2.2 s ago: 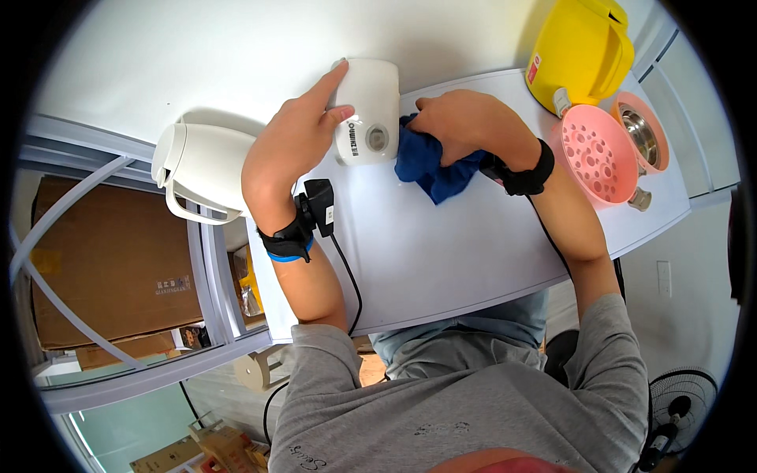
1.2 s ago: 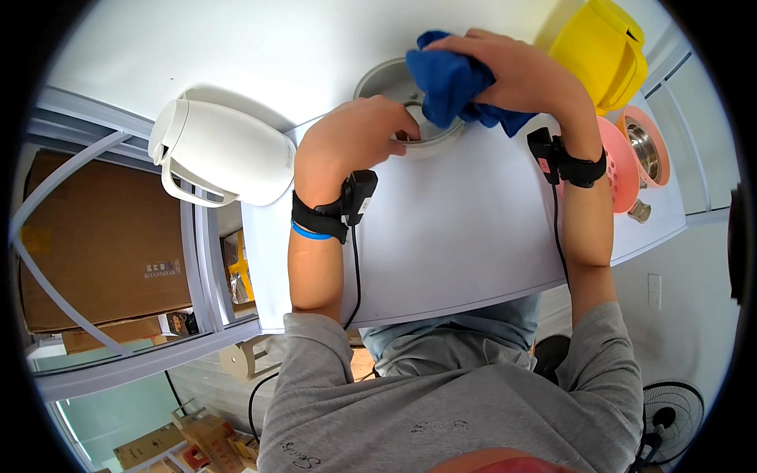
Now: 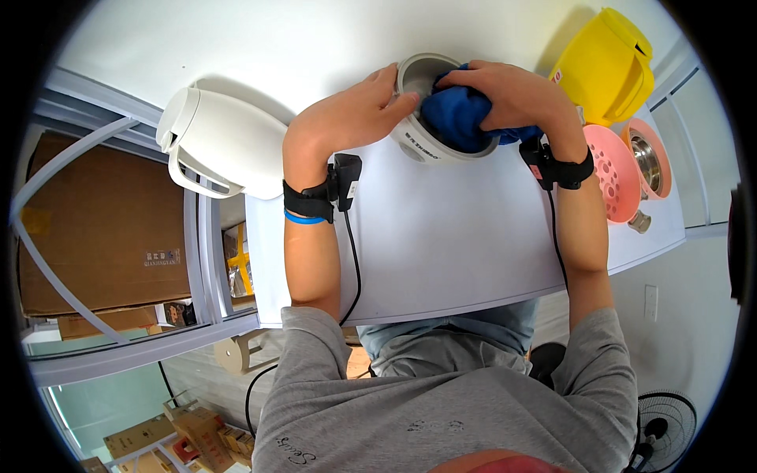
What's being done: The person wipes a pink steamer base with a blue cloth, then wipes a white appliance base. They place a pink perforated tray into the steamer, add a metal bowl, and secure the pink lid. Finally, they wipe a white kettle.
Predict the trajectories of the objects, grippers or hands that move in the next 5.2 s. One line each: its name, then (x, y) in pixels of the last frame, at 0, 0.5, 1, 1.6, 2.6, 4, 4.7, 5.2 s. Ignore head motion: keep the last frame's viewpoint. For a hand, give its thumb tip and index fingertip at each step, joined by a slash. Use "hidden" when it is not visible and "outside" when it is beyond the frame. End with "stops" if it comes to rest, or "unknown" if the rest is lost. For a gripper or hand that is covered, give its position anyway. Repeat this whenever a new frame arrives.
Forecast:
white steamer base: (433, 110) (410, 92) (413, 97) (408, 99) (420, 98) (405, 102) (421, 99) (424, 100)
blue cloth: (459, 116) (440, 112) (454, 94) (462, 96) (478, 160) (471, 103) (468, 160) (488, 88)
left hand: (415, 94)/(396, 79) (414, 136)/(394, 38) (423, 142)/(406, 43) (421, 141)/(397, 47) (423, 144)/(417, 47) (417, 144)/(406, 47) (418, 146)/(422, 49) (419, 145)/(420, 49)
right hand: (487, 114)/(443, 82) (456, 123)/(422, 91) (451, 97)/(430, 58) (454, 80)/(442, 46) (462, 132)/(452, 104) (466, 71)/(449, 33) (479, 137)/(455, 141) (505, 77)/(473, 62)

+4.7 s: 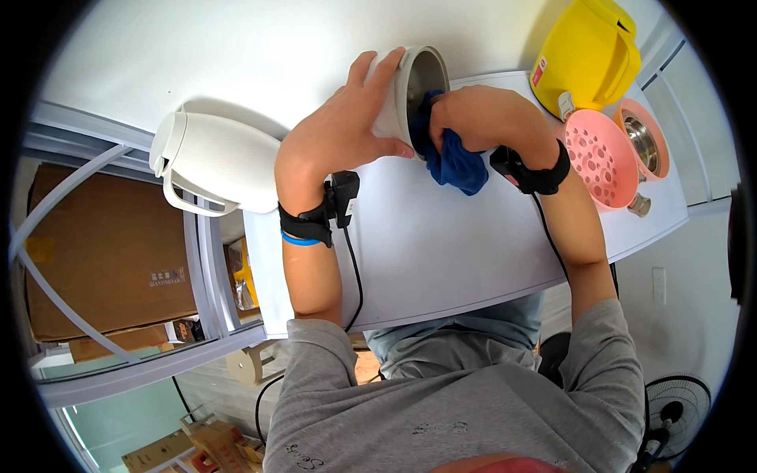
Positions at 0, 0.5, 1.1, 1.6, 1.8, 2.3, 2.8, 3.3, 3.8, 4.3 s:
white steamer base: (403, 102) (401, 102) (386, 105) (399, 97) (387, 105) (381, 100) (388, 103) (389, 125) (395, 157) (353, 222)
blue cloth: (452, 160) (466, 84) (445, 93) (457, 139) (449, 109) (462, 44) (456, 61) stops
pink perforated tray: (598, 160) (598, 160) (598, 160) (598, 160) (598, 160) (598, 160) (598, 160) (598, 160) (598, 160) (582, 157)
left hand: (404, 149)/(398, 52) (405, 148)/(396, 51) (408, 146)/(393, 49) (403, 151)/(392, 52) (405, 150)/(389, 52) (394, 150)/(388, 52) (374, 143)/(392, 60) (354, 110)/(369, 71) (375, 113)/(387, 89) (373, 125)/(381, 100)
right hand: (467, 134)/(442, 141) (487, 70)/(454, 58) (469, 78)/(439, 59) (460, 124)/(433, 103) (462, 76)/(427, 59) (488, 41)/(461, 16) (447, 82)/(414, 50) (454, 86)/(432, 67) (521, 124)/(512, 89) (572, 174)/(561, 162)

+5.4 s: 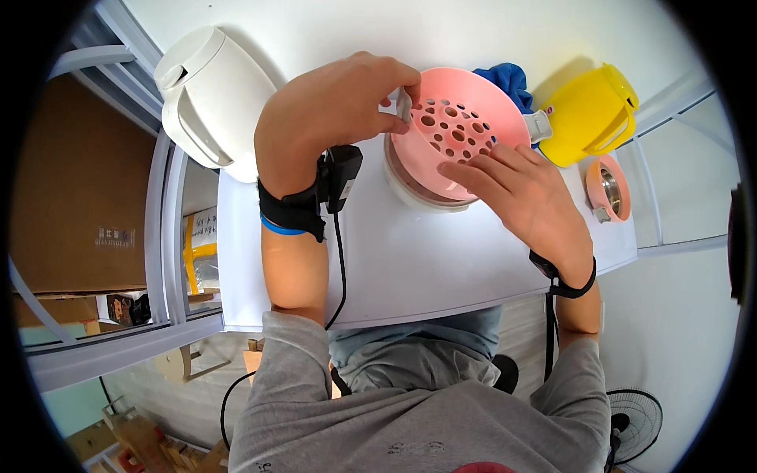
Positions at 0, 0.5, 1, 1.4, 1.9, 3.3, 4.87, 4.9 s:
left hand: (397, 119)/(405, 91) (379, 129)/(387, 103) (389, 125)/(394, 101) (399, 123)/(403, 99) (407, 131)/(404, 103) (395, 129)/(399, 108) (411, 183)/(400, 90) (411, 183)/(399, 92)
right hand: (485, 189)/(452, 161) (462, 207)/(423, 172) (464, 199)/(432, 163) (469, 196)/(442, 164) (498, 185)/(496, 151) (496, 199)/(516, 185) (498, 180)/(505, 139) (497, 181)/(503, 138)

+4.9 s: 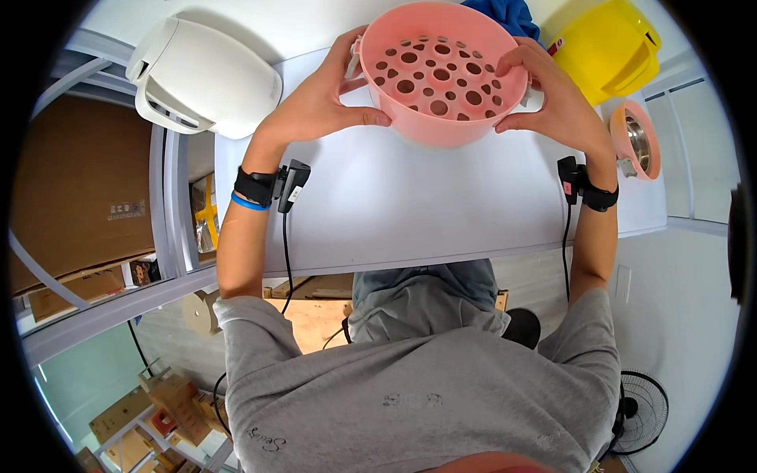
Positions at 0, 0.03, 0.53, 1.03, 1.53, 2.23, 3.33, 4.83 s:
pink perforated tray: (442, 74) (443, 75) (440, 72) (441, 78) (445, 77) (465, 46) (447, 69) (444, 77)
left hand: (392, 123)/(375, 29) (392, 122)/(375, 31) (388, 114)/(367, 16) (386, 126)/(376, 26) (354, 86)/(364, 37) (352, 41)/(363, 15) (366, 68)/(369, 64) (367, 115)/(378, 70)
right hand: (496, 117)/(498, 70) (495, 118)/(497, 69) (495, 124)/(487, 50) (500, 132)/(491, 50) (496, 130)/(505, 37) (542, 99)/(536, 44) (517, 98)/(503, 57) (503, 146)/(495, 62)

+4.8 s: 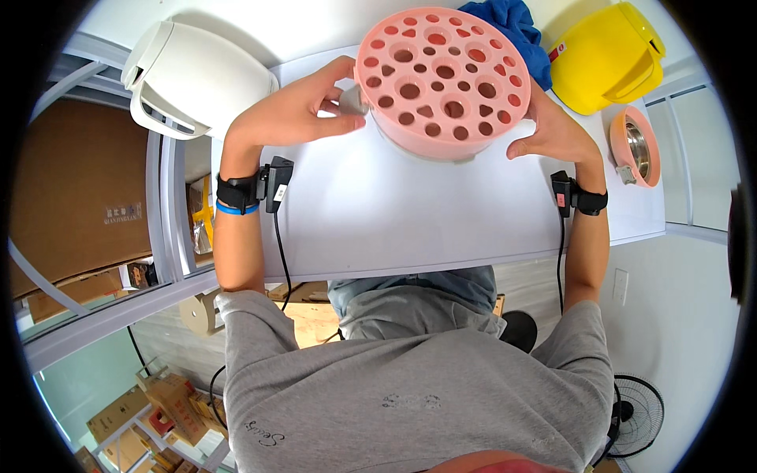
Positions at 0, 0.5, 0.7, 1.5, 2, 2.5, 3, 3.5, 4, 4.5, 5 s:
pink perforated tray: (442, 82) (440, 90) (436, 86) (432, 81) (430, 80) (432, 80) (434, 80) (433, 81) (432, 82) (426, 89) (427, 87)
left hand: (363, 120)/(375, 74) (372, 151)/(386, 55) (364, 137)/(376, 53) (359, 124)/(370, 55) (355, 117)/(363, 67) (363, 115)/(368, 69) (352, 112)/(358, 83) (352, 105)/(362, 80) (351, 103)/(359, 85) (353, 114)/(354, 91) (353, 116)/(356, 92)
right hand: (501, 151)/(494, 66) (497, 128)/(490, 72) (500, 125)/(494, 72) (495, 117)/(490, 73) (502, 119)/(495, 83) (498, 126)/(489, 101) (504, 114)/(496, 89) (503, 113)/(497, 92) (502, 107)/(499, 90) (498, 121)/(498, 102) (495, 114)/(498, 93)

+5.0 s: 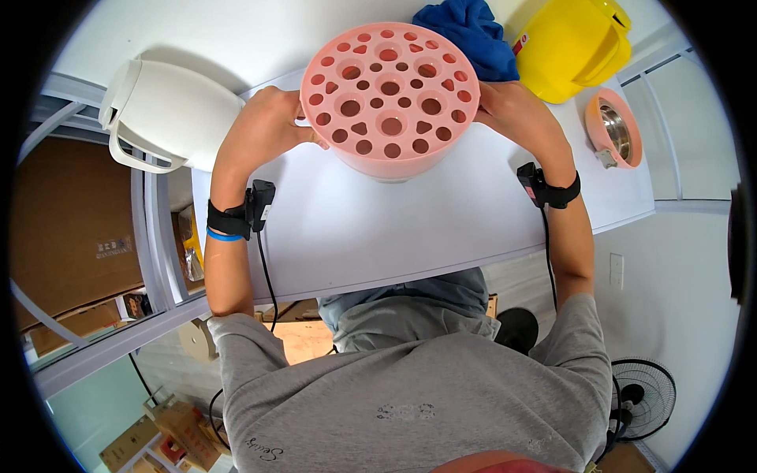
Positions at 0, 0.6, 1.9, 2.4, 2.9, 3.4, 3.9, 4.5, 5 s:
pink perforated tray: (389, 97) (389, 97) (385, 139) stops
metal bowl: (615, 131) (615, 131) (586, 120) (580, 84) (365, 85) (380, 85) stops
pink lid with grey handles: (613, 129) (613, 129) (613, 129) (613, 129) (613, 129) (590, 130) (542, 109) outside outside
left hand: (321, 135)/(321, 110) (329, 168)/(329, 70) (348, 152)/(341, 52) (351, 148)/(342, 56) (349, 148)/(356, 47) (344, 133)/(354, 56) (346, 127)/(349, 46) (325, 100)/(303, 15) (264, 62)/outside
right hand: (461, 114)/(463, 93) (473, 103)/(471, 76) (575, 133)/(583, 116) (574, 108)/(589, 99) (434, 136)/(421, 116) (557, 154)/(564, 139) (552, 124)/(548, 102) (564, 3)/outside outside

